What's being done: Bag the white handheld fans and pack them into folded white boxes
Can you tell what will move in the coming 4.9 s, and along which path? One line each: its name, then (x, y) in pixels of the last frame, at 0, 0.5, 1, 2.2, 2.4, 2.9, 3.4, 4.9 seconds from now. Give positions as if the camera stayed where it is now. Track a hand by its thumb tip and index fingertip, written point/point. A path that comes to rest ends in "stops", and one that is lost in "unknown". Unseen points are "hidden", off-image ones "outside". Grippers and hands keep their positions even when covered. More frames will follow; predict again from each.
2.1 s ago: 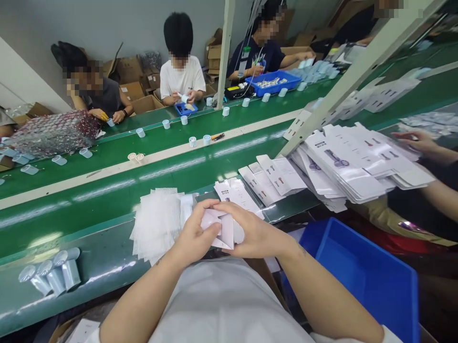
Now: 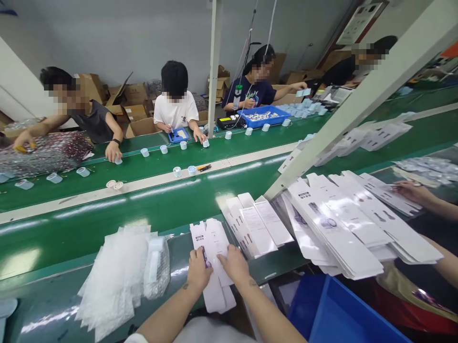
white printed fan box: (213, 262) (204, 281) (165, 323) outside outside outside (78, 333) (264, 221)
left hand: (208, 271)/(202, 249) (201, 237)/(201, 228) (180, 248)/(172, 233) outside/(60, 302) outside/(34, 306) (45, 335)/(70, 276) (72, 327)/(96, 282) (245, 220)/(280, 207)
right hand: (221, 255)/(226, 250) (224, 248)/(226, 247) (196, 270)/(201, 272) outside/(61, 316) outside outside/(53, 341) (112, 336)/(88, 301) (271, 248)/(290, 205)

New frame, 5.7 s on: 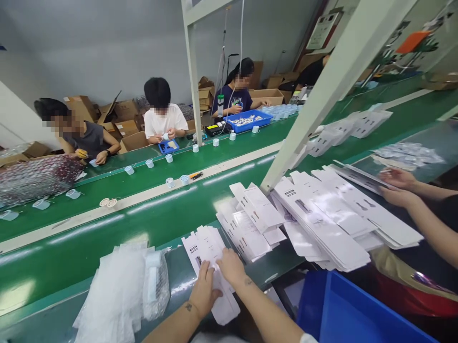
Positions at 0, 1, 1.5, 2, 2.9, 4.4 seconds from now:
white printed fan box: (210, 270) (143, 313) (107, 339) outside outside (112, 333)
left hand: (215, 296)/(215, 271) (139, 267)/(134, 251) (84, 313)/(88, 308) outside outside outside/(91, 294)
right hand: (218, 262)/(219, 257) (152, 296)/(166, 294) outside/(109, 307) unknown

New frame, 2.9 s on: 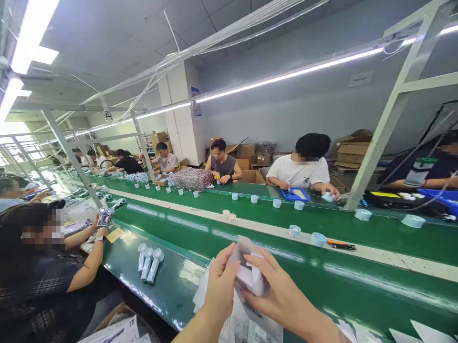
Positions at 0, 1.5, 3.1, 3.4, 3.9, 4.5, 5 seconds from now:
white printed fan box: (247, 270) (314, 320) outside stops
white printed fan box: outside outside outside outside outside (311, 342) (302, 321)
left hand: (238, 260)/(237, 250) (310, 297)/(300, 273) unknown
right hand: (252, 300)/(243, 268) outside/(320, 286) outside outside outside outside/(311, 332) outside/(280, 275)

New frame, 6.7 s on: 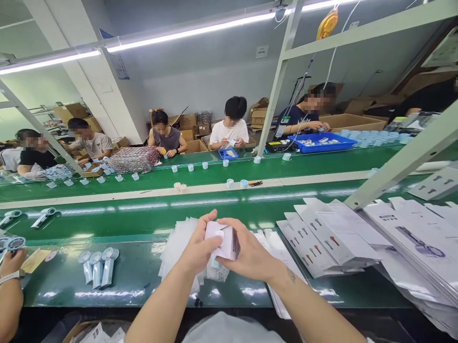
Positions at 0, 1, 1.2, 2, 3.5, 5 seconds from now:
white printed fan box: (222, 240) (243, 243) (241, 243) (271, 218) (249, 263) (231, 272)
left hand: (220, 239)/(215, 222) (230, 215)/(236, 208) (240, 219)/(242, 220) (242, 199)/(245, 208) (278, 253)/(276, 253) unknown
right hand: (220, 256)/(221, 224) (238, 258)/(250, 221) (243, 260)/(241, 238) (279, 212)/(268, 211) (253, 285)/(247, 257) (243, 293)/(236, 263)

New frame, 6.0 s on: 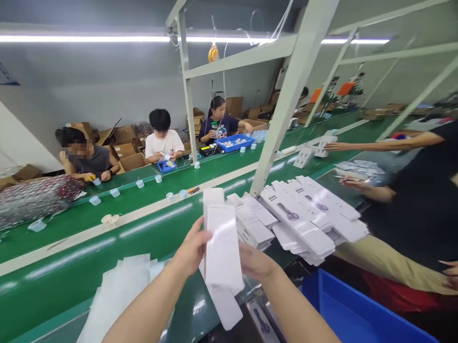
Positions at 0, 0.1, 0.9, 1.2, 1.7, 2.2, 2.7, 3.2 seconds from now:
white printed fan box: (222, 243) (237, 221) (260, 204) stops
white printed fan box: (225, 306) (225, 306) (218, 277) (218, 279) (217, 283) (214, 285) (195, 294) (177, 309)
left hand: (216, 235)/(214, 217) (232, 208)/(225, 204) (227, 324)/(231, 301) (221, 332)/(227, 304) (217, 339)/(220, 307) (204, 273)/(203, 263) (182, 266)/(176, 258) (145, 307)/(143, 310)

